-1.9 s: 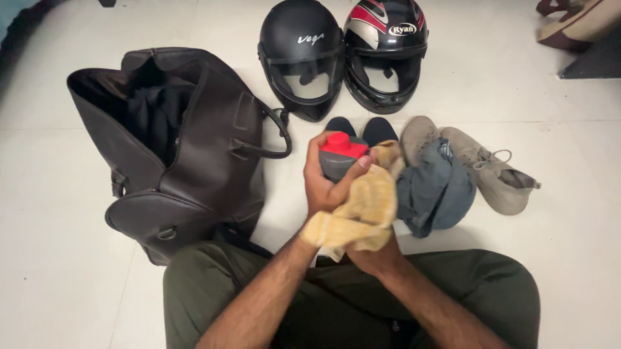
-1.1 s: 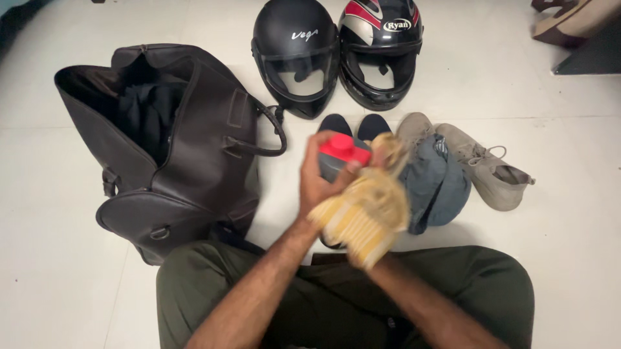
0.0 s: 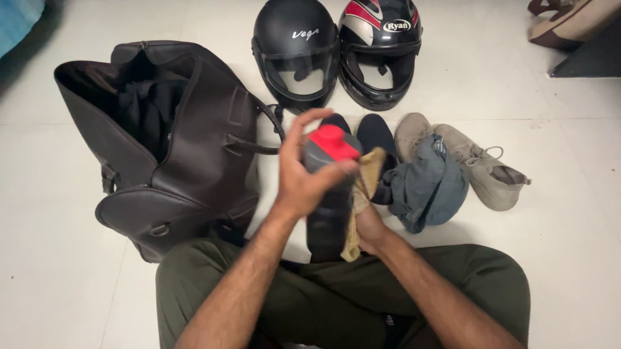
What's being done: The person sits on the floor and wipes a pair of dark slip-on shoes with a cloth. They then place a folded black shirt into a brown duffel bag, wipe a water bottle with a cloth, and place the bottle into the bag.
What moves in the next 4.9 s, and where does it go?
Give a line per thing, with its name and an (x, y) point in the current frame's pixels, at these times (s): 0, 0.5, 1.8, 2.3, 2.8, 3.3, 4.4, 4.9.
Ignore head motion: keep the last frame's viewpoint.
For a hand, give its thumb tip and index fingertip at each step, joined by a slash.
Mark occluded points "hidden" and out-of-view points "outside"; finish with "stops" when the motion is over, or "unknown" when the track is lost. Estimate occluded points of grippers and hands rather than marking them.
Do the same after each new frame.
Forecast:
dark water bottle with red cap: (330, 189) (302, 167) (319, 164) (311, 160) (309, 158) (300, 150) (338, 164) (334, 194)
yellow striped cloth: (363, 194) (335, 230) (335, 238) (335, 238) (335, 238) (335, 238) (359, 204) (372, 222)
blue-gray cloth: (428, 184) (428, 184) (497, 214) (559, 313) stops
beige lace-up shoe: (484, 171) (484, 171) (484, 171) (484, 171) (449, 160) (447, 166) (458, 166) (458, 166)
left hand: (353, 168)/(329, 115) (310, 129)/(271, 101) (350, 157)/(318, 124) (343, 149)/(307, 119) (343, 149)/(306, 119) (328, 134)/(288, 104) (374, 189)/(347, 119) (347, 166)/(347, 131)
right hand: (350, 182)/(328, 180) (339, 189)/(309, 202) (569, 221)/(581, 207) (527, 228)/(564, 205) (473, 196)/(488, 169) (456, 197)/(463, 179) (375, 155)/(370, 135) (375, 171)/(362, 155)

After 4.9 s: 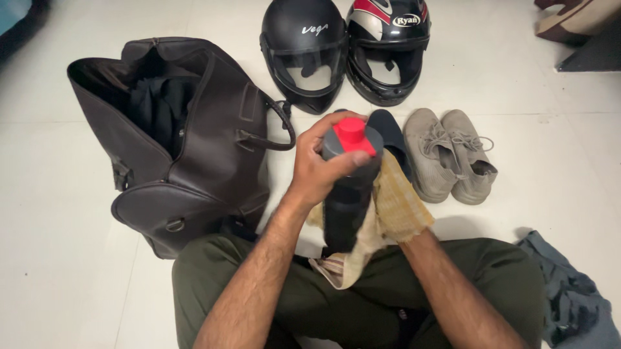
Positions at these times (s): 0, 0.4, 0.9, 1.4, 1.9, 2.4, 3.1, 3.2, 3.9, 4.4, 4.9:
dark water bottle with red cap: (348, 186) (326, 183) (319, 165) (355, 157) (355, 163) (321, 194) (344, 156) (339, 155) (348, 160) (341, 155) (314, 172)
yellow striped cloth: (386, 213) (363, 230) (351, 227) (348, 239) (365, 214) (313, 252) (339, 245) (341, 241) (364, 202) (356, 190) (334, 235)
left hand: (361, 158)/(360, 124) (308, 122)/(313, 108) (315, 115)/(292, 102) (391, 154)/(351, 122) (381, 160)/(358, 134) (280, 122)/(310, 108) (376, 146)/(334, 116) (373, 142)/(325, 120) (376, 159)/(346, 121) (364, 157)/(338, 131) (312, 140)/(295, 112)
right hand: (385, 165)/(371, 149) (344, 173)/(325, 167) (342, 182)/(323, 178) (351, 184)/(331, 178) (383, 182)/(368, 165) (348, 204)/(323, 217) (345, 185)/(329, 189) (354, 179)/(336, 178) (363, 174)/(363, 150) (310, 200)/(327, 169) (339, 187)/(317, 183)

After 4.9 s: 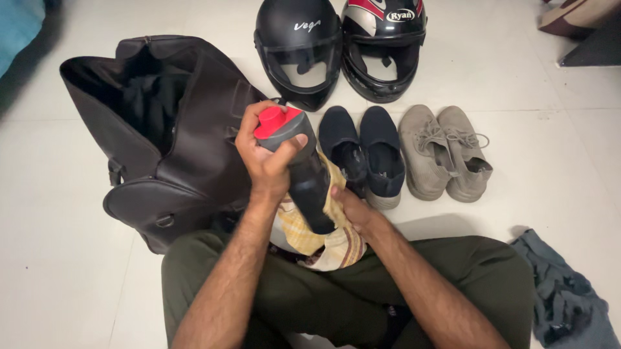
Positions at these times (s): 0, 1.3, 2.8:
dark water bottle with red cap: (301, 170) (325, 156) (291, 145)
yellow striped cloth: (325, 233) (338, 207) (307, 222)
left hand: (298, 138)/(280, 110) (350, 164)/(332, 137) (308, 134)/(285, 122)
right hand: (332, 184)/(311, 181) (344, 178)/(341, 154) (320, 235)/(316, 212)

